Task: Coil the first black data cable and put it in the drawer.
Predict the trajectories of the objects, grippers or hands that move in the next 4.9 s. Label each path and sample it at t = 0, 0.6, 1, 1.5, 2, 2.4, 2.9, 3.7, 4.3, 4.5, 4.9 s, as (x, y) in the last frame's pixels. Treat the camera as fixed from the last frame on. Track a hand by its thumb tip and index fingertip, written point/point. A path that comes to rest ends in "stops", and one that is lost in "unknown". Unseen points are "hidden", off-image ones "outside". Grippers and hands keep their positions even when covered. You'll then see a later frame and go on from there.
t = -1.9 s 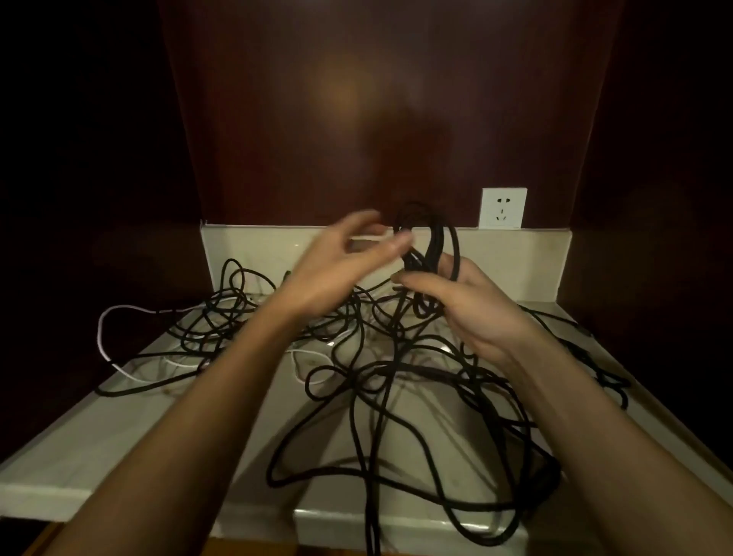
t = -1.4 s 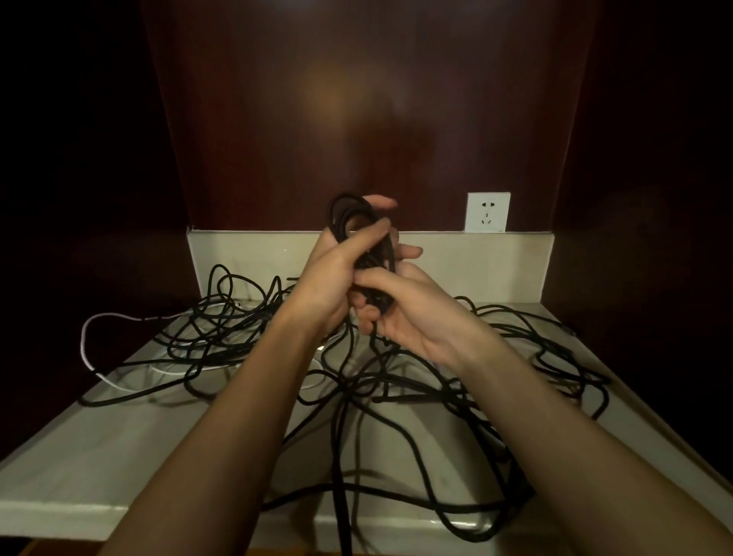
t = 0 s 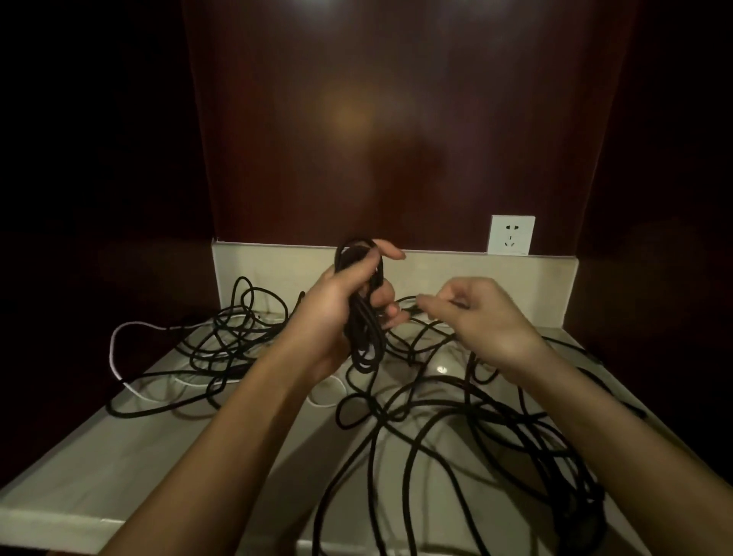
long black data cable: (362, 307) (396, 302) (386, 228) (402, 256) (393, 256) (386, 269) (385, 284) (405, 280) (320, 124) (381, 208) (400, 242)
left hand: (380, 251)/(404, 255) (412, 299)/(397, 270) (380, 239)/(371, 209) (405, 228)/(413, 223) (400, 239)/(397, 218) (396, 240)/(414, 226) (400, 278)/(414, 280) (434, 281)/(438, 274) (341, 126)/(338, 127) (418, 205)/(395, 198) (426, 214)/(408, 240)
right hand: (413, 294)/(426, 315) (415, 269)/(416, 254) (409, 246)/(410, 240) (423, 245)/(412, 269) (402, 267)/(400, 296) (409, 346)/(426, 363) (429, 309)/(430, 314) (422, 307)/(422, 296) (495, 220)/(507, 222) (460, 221)/(477, 247) (464, 202)/(447, 228)

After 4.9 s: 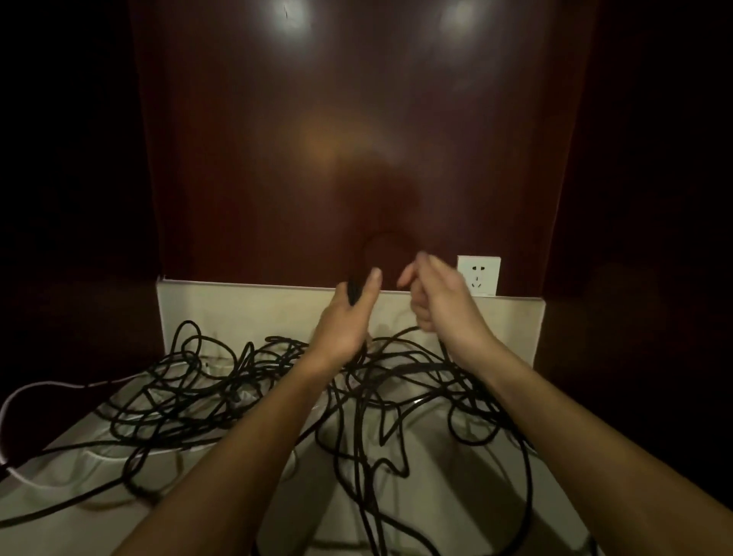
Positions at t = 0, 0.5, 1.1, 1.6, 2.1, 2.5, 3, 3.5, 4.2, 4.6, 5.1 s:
long black data cable: (355, 291) (356, 312) (339, 306) (366, 318) (390, 331) (372, 274) (318, 238) (351, 266) (361, 311) (350, 307) (359, 341)
left hand: (381, 263)/(366, 285) (374, 234)/(374, 265) (344, 271)/(389, 272) (377, 285)/(410, 278) (399, 335)/(413, 316) (377, 280)/(378, 258) (336, 236)/(328, 234) (380, 252)/(368, 255) (363, 249)/(380, 266) (359, 287)/(382, 258) (381, 345)/(416, 336)
right hand: (422, 249)/(404, 278) (360, 351)/(387, 380) (405, 371)/(412, 404) (390, 368)/(407, 390) (409, 326)/(413, 309) (436, 359)/(440, 357) (446, 362)/(469, 361) (443, 253)/(428, 276) (369, 324)/(377, 359) (376, 362)/(376, 398) (425, 392)/(449, 393)

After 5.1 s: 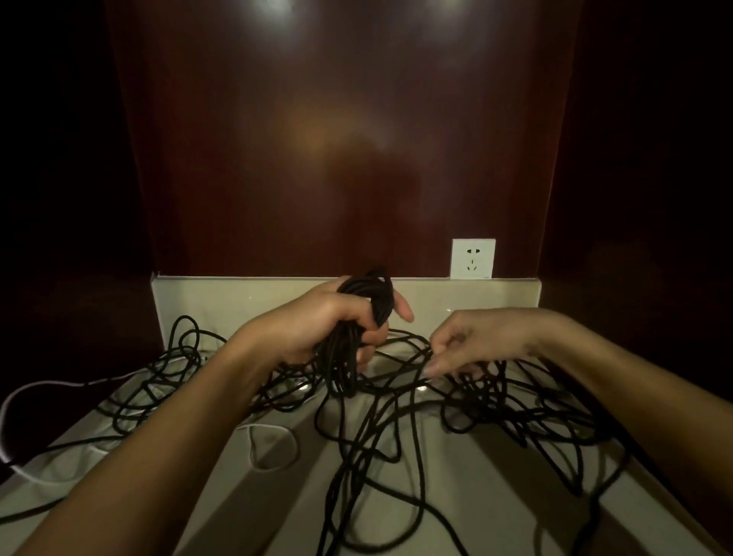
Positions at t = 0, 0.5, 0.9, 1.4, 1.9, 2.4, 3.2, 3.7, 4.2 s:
long black data cable: (353, 328) (393, 320) (375, 302) (355, 322) (292, 253) (318, 246) (420, 320) (456, 376) (408, 342)
left hand: (374, 330)/(410, 320) (402, 325)/(394, 320) (409, 289)/(395, 301) (378, 326)/(355, 296) (306, 254)/(277, 242) (339, 245)/(307, 240) (423, 341)/(442, 325) (487, 392)/(458, 358) (433, 342)/(425, 348)
right hand: (420, 375)/(445, 376) (403, 291)/(407, 302) (411, 284)/(407, 296) (418, 366)/(415, 365) (416, 362)/(417, 334) (458, 380)/(450, 366) (447, 348)/(458, 354) (470, 264)/(455, 271) (464, 332)/(451, 343)

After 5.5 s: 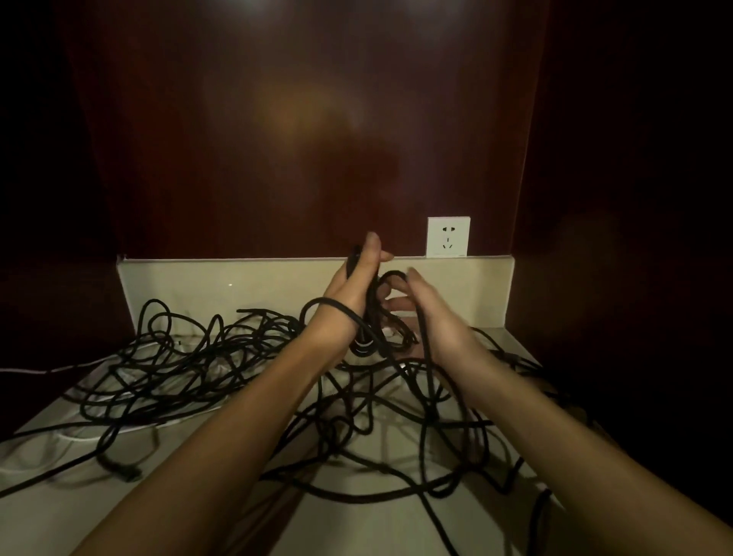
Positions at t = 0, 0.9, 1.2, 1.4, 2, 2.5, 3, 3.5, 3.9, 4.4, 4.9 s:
long black data cable: (371, 307) (398, 290) (418, 257) (383, 233) (357, 248) (274, 189) (314, 235) (338, 295) (359, 307) (316, 289) (307, 308)
left hand: (377, 230)/(396, 257) (370, 280)/(392, 285) (406, 250)/(356, 182) (443, 260)/(400, 193) (362, 223)/(367, 211) (261, 163)/(257, 144) (314, 203)/(314, 178) (353, 301)/(373, 291) (366, 322)/(364, 250) (334, 283)/(329, 242) (345, 260)/(342, 253)
right hand: (397, 264)/(371, 282) (368, 297)/(365, 294) (380, 274)/(396, 251) (365, 250)/(385, 231) (350, 332)/(361, 309) (397, 376)/(405, 362) (320, 354)/(311, 372) (353, 324)/(362, 312) (366, 284)/(356, 270) (361, 277)/(355, 306) (363, 285)/(350, 311)

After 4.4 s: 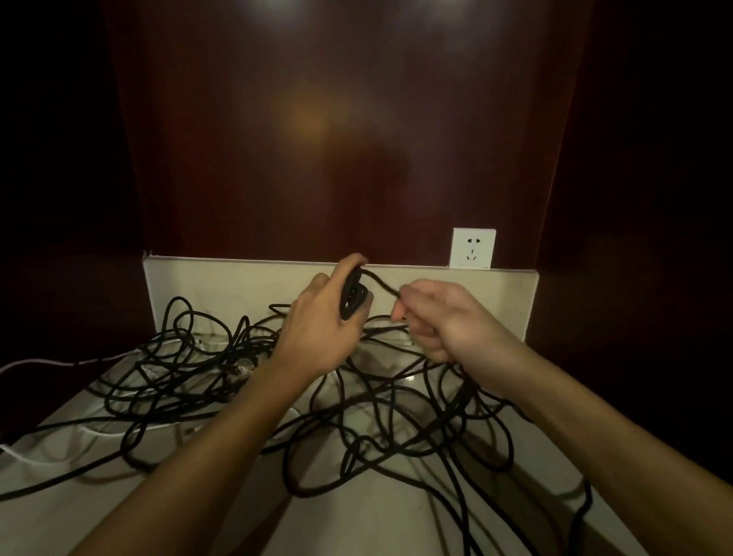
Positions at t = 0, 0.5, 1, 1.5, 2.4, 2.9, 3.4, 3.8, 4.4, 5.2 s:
long black data cable: (353, 296) (347, 314) (363, 311) (344, 290) (396, 310) (349, 271) (361, 304) (352, 316) (350, 312) (332, 295)
left hand: (370, 290)/(366, 249) (389, 268)/(380, 260) (398, 329)/(407, 308) (355, 266)/(397, 257) (396, 325)/(406, 292) (357, 282)/(346, 259) (373, 318)/(349, 267) (393, 313)/(379, 283) (399, 316)/(389, 316) (355, 287)/(376, 271)
right hand: (401, 286)/(394, 315) (405, 294)/(392, 320) (347, 349)/(353, 359) (369, 379)/(387, 410) (406, 302)/(417, 315) (395, 304)/(377, 328) (396, 311)/(369, 291) (389, 322)/(384, 353) (358, 339)/(366, 370) (404, 357)/(418, 342)

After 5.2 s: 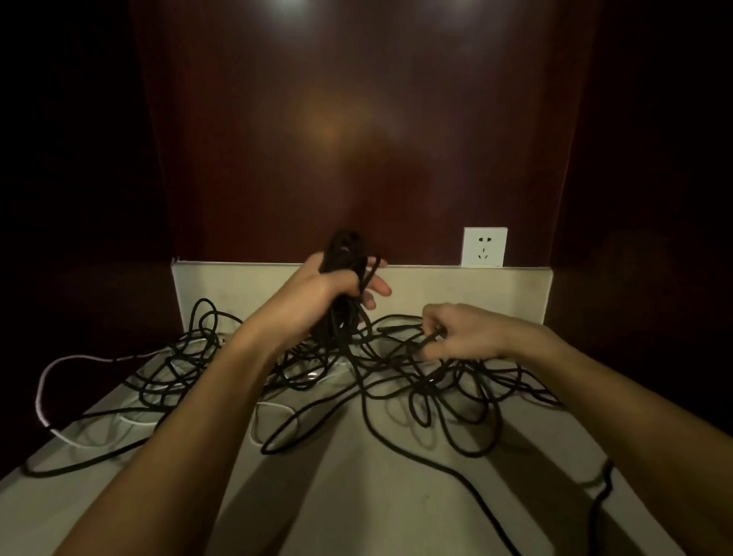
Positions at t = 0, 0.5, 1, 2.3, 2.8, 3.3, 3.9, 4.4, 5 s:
long black data cable: (342, 293) (389, 310) (395, 309) (389, 303) (373, 285) (330, 250) (333, 264) (383, 311) (380, 306)
left hand: (362, 285)/(383, 270) (394, 324)/(403, 289) (394, 327)/(397, 264) (413, 252)/(401, 269) (379, 260)/(396, 246) (348, 234)/(369, 212) (340, 242)/(351, 238) (387, 299)/(411, 286) (391, 309)/(406, 296)
right hand: (413, 353)/(427, 338) (403, 297)/(411, 299) (408, 276)/(398, 281) (394, 340)/(406, 381) (383, 385)/(392, 399) (447, 331)/(466, 330) (396, 351)/(407, 383) (414, 326)/(420, 338) (397, 297)/(398, 296)

